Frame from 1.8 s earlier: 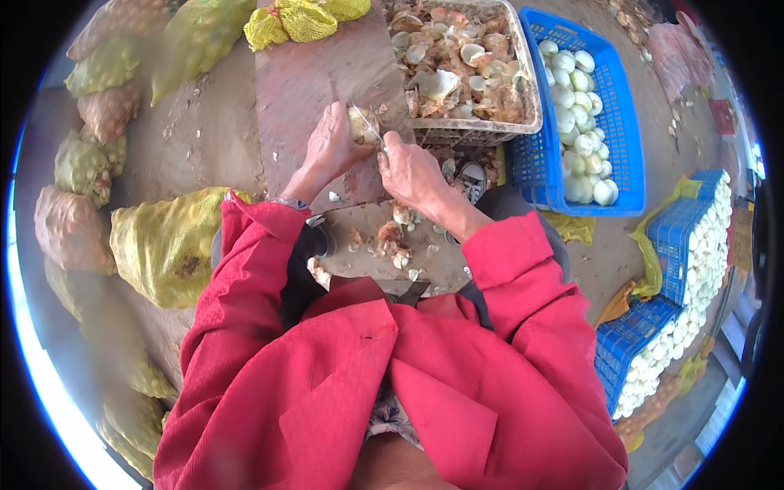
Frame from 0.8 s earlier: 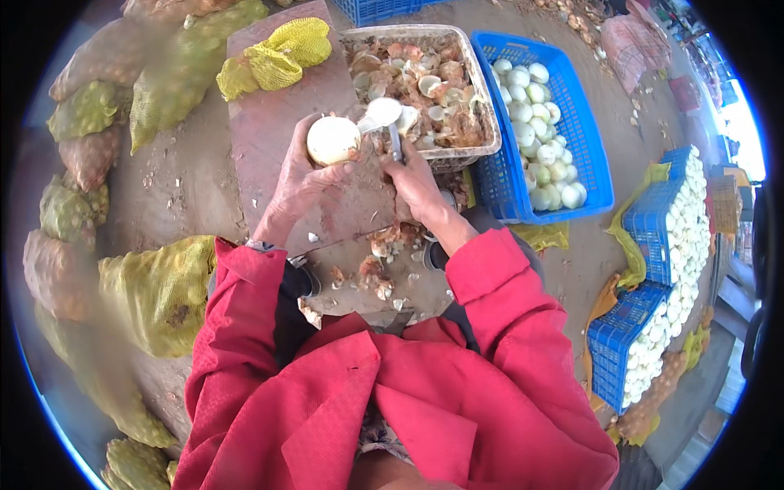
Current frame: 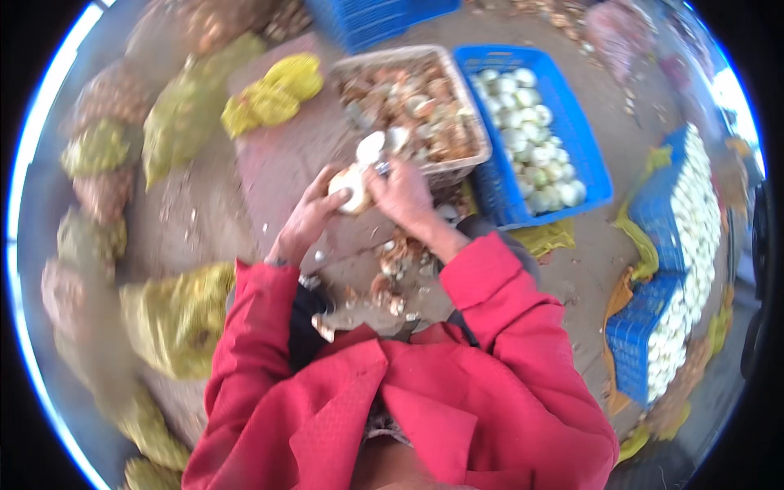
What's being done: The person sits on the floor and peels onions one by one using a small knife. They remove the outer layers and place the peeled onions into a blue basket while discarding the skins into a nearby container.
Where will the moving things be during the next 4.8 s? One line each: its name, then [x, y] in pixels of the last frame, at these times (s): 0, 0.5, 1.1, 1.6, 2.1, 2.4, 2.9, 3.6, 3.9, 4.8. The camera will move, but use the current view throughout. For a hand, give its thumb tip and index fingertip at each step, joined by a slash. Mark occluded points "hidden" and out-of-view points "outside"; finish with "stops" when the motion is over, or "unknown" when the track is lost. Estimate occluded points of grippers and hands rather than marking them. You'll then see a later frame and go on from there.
small curved knife: [381, 164] [393, 138] [347, 168] [365, 153] [368, 164] [391, 147] [388, 156] [367, 183] [365, 181] [422, 151]
round white onion: [350, 190] [340, 177] [329, 169] [328, 168] [341, 177] [349, 187] [328, 168] [338, 177] [336, 177] [311, 169]
left hand: [345, 190]/[347, 169] [334, 180]/[338, 149] [327, 168]/[322, 152] [327, 171]/[321, 148] [349, 190]/[336, 155] [342, 197]/[341, 161] [316, 180]/[320, 147] [341, 185]/[325, 156] [337, 184]/[323, 157] [277, 168]/[313, 146]
right hand: [364, 169]/[374, 166] [385, 152]/[398, 138] [352, 186]/[359, 160] [356, 175]/[364, 160] [368, 179]/[379, 174] [381, 166]/[396, 161] [366, 178]/[371, 170] [361, 199]/[375, 195] [357, 194]/[369, 194] [408, 167]/[403, 177]

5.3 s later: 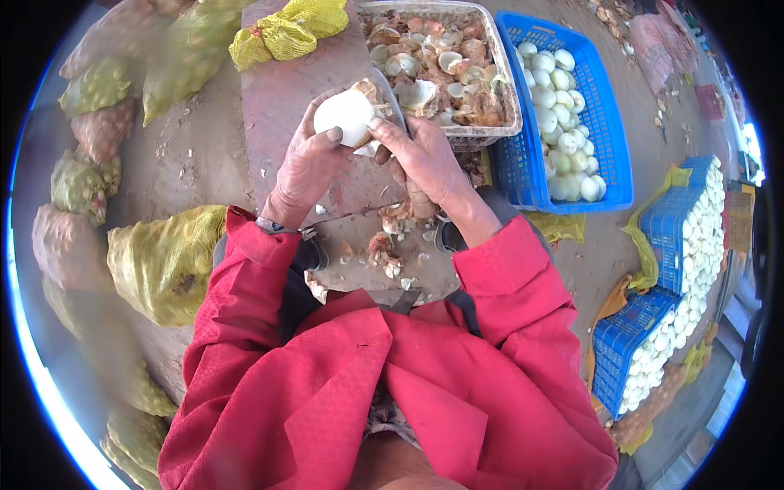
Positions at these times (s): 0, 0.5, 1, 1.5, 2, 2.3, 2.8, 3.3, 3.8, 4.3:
small curved knife: [398, 120] [393, 128] [404, 119] [388, 126] [376, 122] [383, 120] [426, 101] [421, 125] [428, 114] [426, 128]
round white onion: [345, 119] [350, 128] [353, 124] [347, 119] [343, 121] [351, 117] [345, 117] [343, 125] [356, 132] [345, 133]
left hand: [332, 127]/[343, 93] [362, 143]/[347, 103] [332, 118]/[363, 104] [332, 128]/[339, 103] [345, 128]/[331, 100] [357, 128]/[338, 94] [308, 117]/[344, 100] [302, 113]/[351, 105] [338, 129]/[367, 115] [325, 126]/[348, 108]
right hand: [374, 129]/[379, 139] [377, 138]/[370, 148] [386, 133]/[385, 150] [362, 138]/[369, 120] [362, 136]/[368, 129] [366, 136]/[374, 129] [412, 121]/[414, 121] [390, 136]/[400, 128] [405, 131]/[408, 131] [425, 137]/[427, 122]

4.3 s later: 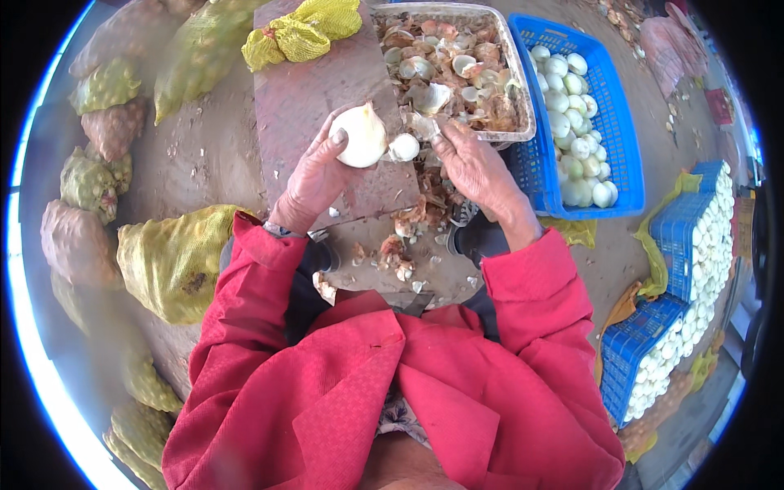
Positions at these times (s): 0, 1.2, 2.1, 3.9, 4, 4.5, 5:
small curved knife: [439, 132] [411, 135] [371, 116] [364, 158] [376, 156] [377, 137] [419, 127]
round white onion: [358, 136] [362, 130] [349, 120] [593, 58] [602, 74] hidden hidden
left hand: [338, 129]/[360, 111] [363, 143]/[360, 101] [370, 137]/[347, 93] [483, 18]/[479, 21] [420, 37]/[425, 36] [343, 178]/[345, 154] [396, 153]/[398, 147]
right hand: [438, 141]/[439, 126] [414, 139]/[401, 148] [381, 138]/[378, 120] [363, 202]/[360, 188] [374, 200]/[365, 176] [368, 156]/[385, 129] [405, 150]/[427, 112]

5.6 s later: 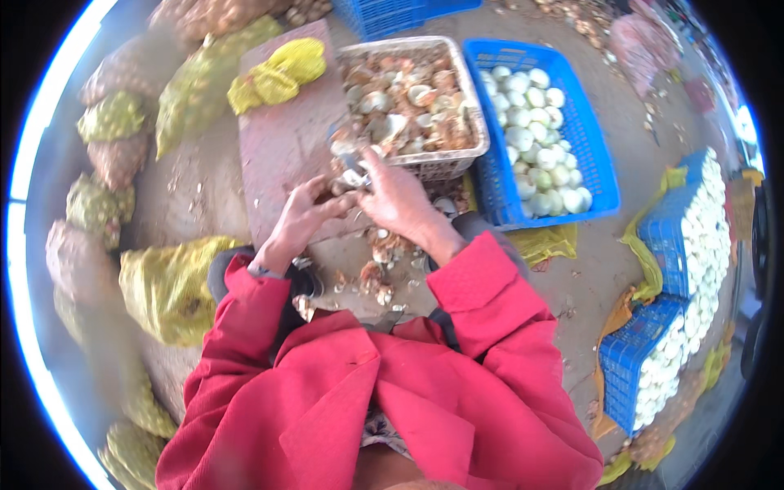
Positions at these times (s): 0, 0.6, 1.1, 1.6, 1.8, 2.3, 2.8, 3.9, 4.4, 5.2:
small curved knife: [355, 169] [386, 146] [392, 150] [395, 148] [398, 150] [357, 194] [363, 161] [350, 171] [326, 208] [322, 195]
greenish-white onion: hidden hidden hidden hidden hidden hidden hidden [206, 218] [307, 195] [307, 194]
left hand: [352, 198]/[345, 195] [346, 205]/[351, 205] [349, 92]/[340, 88] [397, 105]/[380, 98] [372, 95]/[361, 80] [248, 306]/[248, 292] [250, 301]/[251, 301] [204, 230]/[206, 194] [316, 212]/[299, 179] [317, 209]/[300, 179]
right hand: [360, 195]/[364, 147] [376, 168]/[391, 144] [396, 170]/[409, 162] [414, 177]/[418, 163] [408, 178]/[420, 165] [362, 208]/[360, 189] [362, 186]/[370, 163] [356, 191]/[356, 175] [325, 222]/[337, 214] [326, 215]/[329, 194]

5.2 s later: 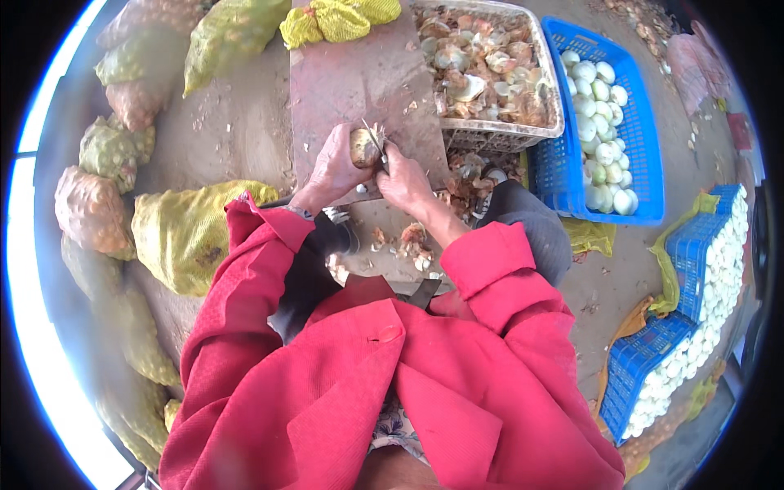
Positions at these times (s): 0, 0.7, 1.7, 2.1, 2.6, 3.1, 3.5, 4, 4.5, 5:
small curved knife: [380, 149] [445, 94] [406, 109] [428, 114] [413, 91] [429, 106] [420, 135] [415, 137] [422, 119] [424, 123]
greenish-white onion: [365, 147] [403, 102] [382, 112] [379, 108] [390, 103] [396, 113] [398, 130] [393, 135] [399, 124] [402, 126]
left hand: [374, 165]/[358, 130] [412, 130]/[390, 74] [385, 111]/[382, 87] [363, 120]/[377, 81] [375, 101]/[394, 88] [372, 106]/[401, 93] [386, 125]/[406, 108] [405, 142]/[401, 117] [417, 139]/[405, 110] [420, 141]/[404, 112]
right hand: [382, 172]/[387, 150] [426, 111]/[420, 102] [414, 129]/[415, 103] [436, 138]/[436, 125] [413, 116]/[423, 100] [414, 130]/[422, 102] [436, 160]/[439, 127] [426, 160]/[431, 128] [430, 136]/[429, 122] [433, 138]/[431, 131]

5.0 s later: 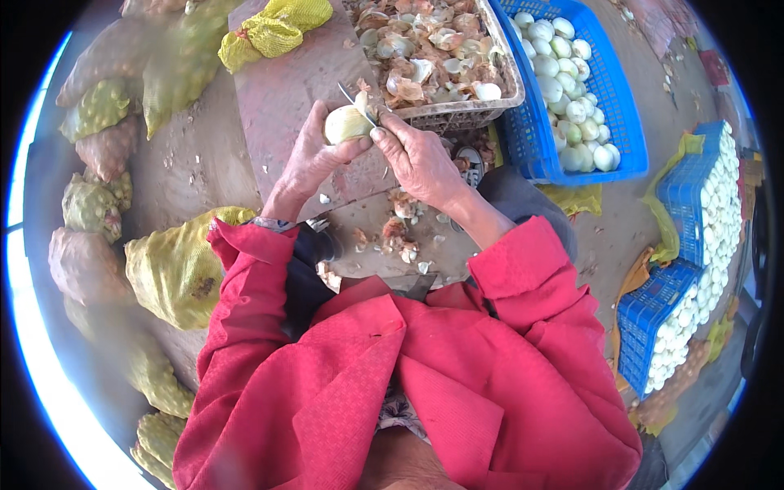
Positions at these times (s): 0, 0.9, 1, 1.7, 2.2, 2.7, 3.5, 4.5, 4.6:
small curved knife: [369, 119] [393, 106] [385, 122] [365, 120] [367, 109] [384, 92] [393, 112] [373, 139] [377, 142]
greenish-white onion: [348, 126] [350, 127] [347, 119] [336, 122] [336, 119] [333, 118] [351, 111] [347, 125] [338, 118]
left hand: [368, 139]/[350, 111] [364, 138]/[351, 107] [358, 134]/[348, 100] [341, 124]/[338, 99] [346, 132]/[332, 93] [340, 135]/[332, 92] [363, 126]/[345, 93] [326, 115]/[344, 105] [318, 109]/[339, 101]
right hand: [379, 133]/[380, 125] [391, 121]/[380, 126] [387, 131]/[377, 141] [374, 142]/[383, 119] [362, 121]/[359, 108] [370, 110]/[368, 104] [384, 128]/[390, 119] [382, 156]/[381, 168] [386, 163]/[385, 172]

